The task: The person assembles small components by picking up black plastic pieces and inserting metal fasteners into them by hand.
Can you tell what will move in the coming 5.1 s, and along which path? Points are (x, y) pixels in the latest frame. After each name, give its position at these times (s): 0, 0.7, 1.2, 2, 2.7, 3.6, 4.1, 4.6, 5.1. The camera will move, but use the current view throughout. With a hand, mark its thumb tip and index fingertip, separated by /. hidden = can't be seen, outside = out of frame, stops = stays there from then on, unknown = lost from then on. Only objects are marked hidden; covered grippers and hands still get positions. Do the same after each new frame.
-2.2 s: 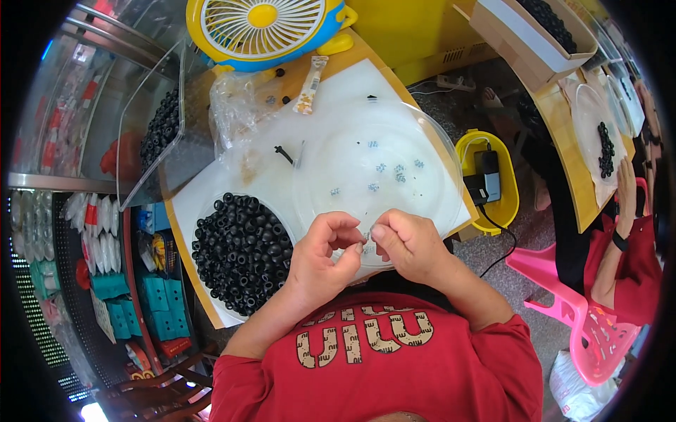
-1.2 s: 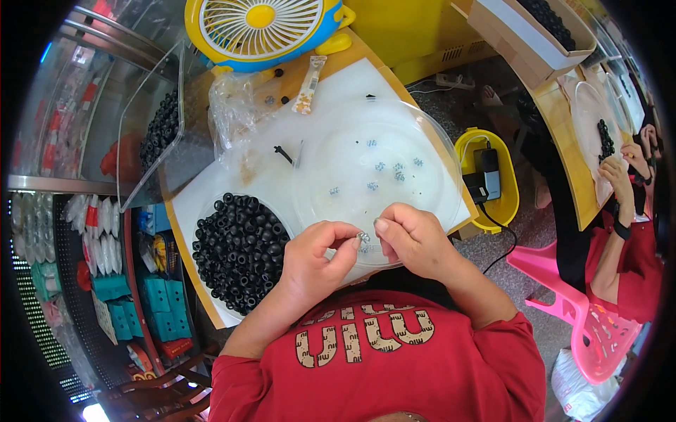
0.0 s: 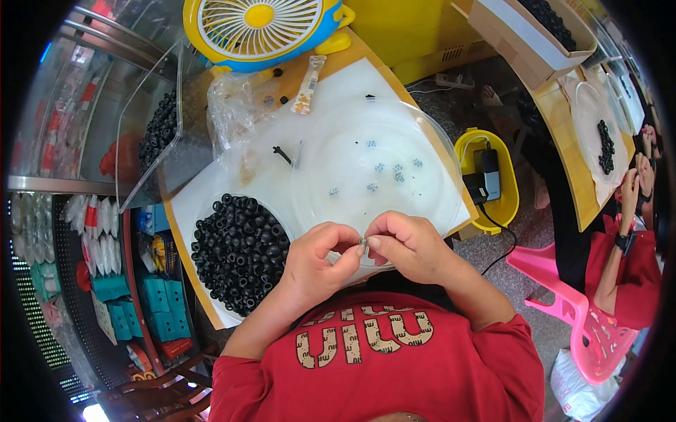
left hand: (360, 245)/(357, 239) (365, 245)/(362, 231) (361, 242)/(353, 226) (356, 238)/(346, 220) (356, 237)/(348, 218) (362, 244)/(360, 233) (359, 241)/(353, 223) (361, 240)/(362, 227) (364, 243)/(363, 238)

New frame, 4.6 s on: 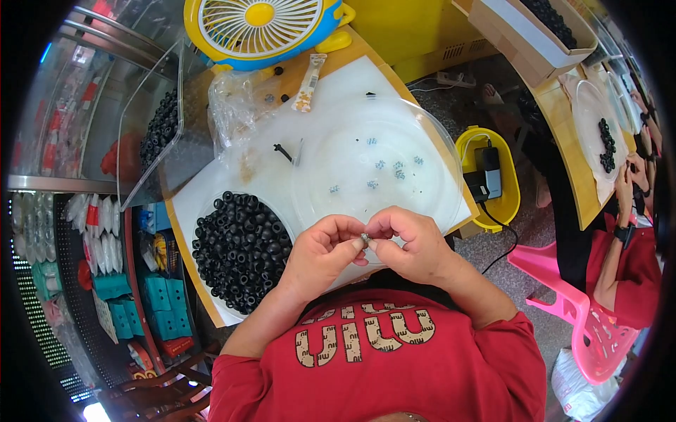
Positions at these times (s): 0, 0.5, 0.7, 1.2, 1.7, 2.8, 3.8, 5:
small tangled metal springs: (364, 238) (370, 241) (344, 225) (367, 234) (366, 249) (365, 303) (355, 300) (376, 243)
left hand: (362, 237)/(364, 224) (365, 240)/(365, 235) (342, 225)/(340, 218) (358, 231)/(362, 225) (359, 251)/(358, 241) (353, 312)/(353, 305) (346, 301)/(345, 292) (365, 247)/(367, 240)
right hand: (383, 239)/(376, 226) (382, 247)/(375, 227) (394, 230)/(390, 211) (376, 240)/(373, 227) (378, 249)/(369, 239) (374, 291)/(372, 293) (369, 301)/(362, 290) (389, 226)/(382, 219)

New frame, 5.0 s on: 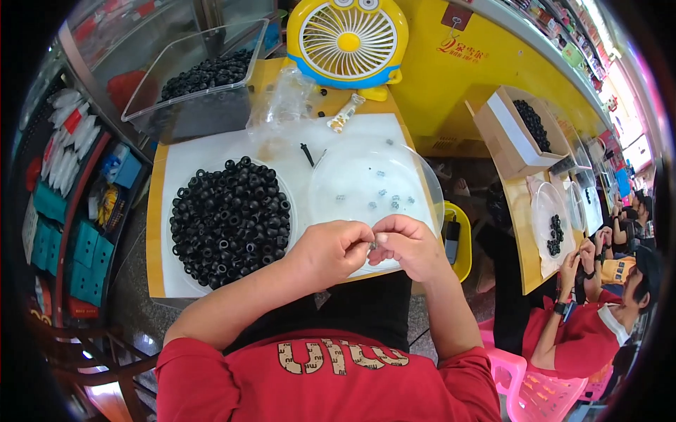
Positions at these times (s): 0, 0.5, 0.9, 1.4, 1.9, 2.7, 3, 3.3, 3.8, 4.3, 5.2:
small tangled metal springs: (374, 244) (382, 255) (374, 242) (372, 241) hidden hidden (361, 231) (362, 236) (347, 237) (362, 267) (356, 237)
left hand: (366, 243)/(368, 238) (374, 254)/(377, 246) (367, 238)/(364, 223) (363, 237)/(365, 217) (350, 218)/(356, 206) (337, 221)/(341, 220) (359, 229)/(357, 222) (363, 234)/(360, 228) (347, 234)/(355, 229) (364, 258)/(364, 260) (347, 232)/(351, 229)
right hand: (389, 232)/(383, 227) (387, 245)/(378, 241) (384, 238)/(390, 219) (384, 235)/(381, 230) (382, 224)/(377, 216) (400, 233)/(395, 227) (376, 233)/(370, 225) (375, 236)/(370, 231) (388, 222)/(381, 213) (371, 266)/(374, 256) unknown

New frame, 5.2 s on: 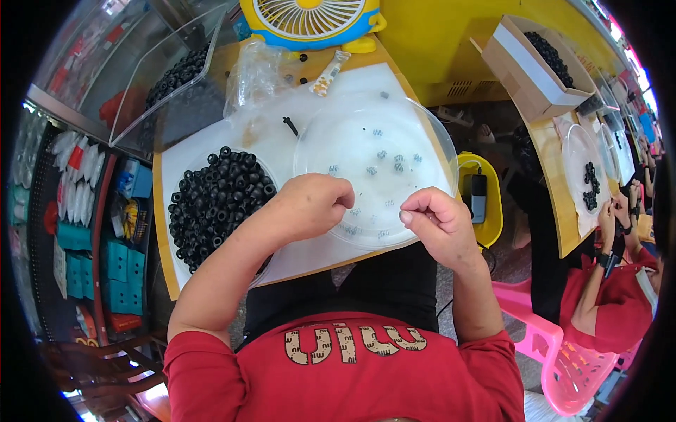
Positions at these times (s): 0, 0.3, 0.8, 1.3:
left hand: (343, 208)/(348, 203) (345, 211)/(347, 207) (357, 215)/(359, 207) (359, 213)/(354, 201)

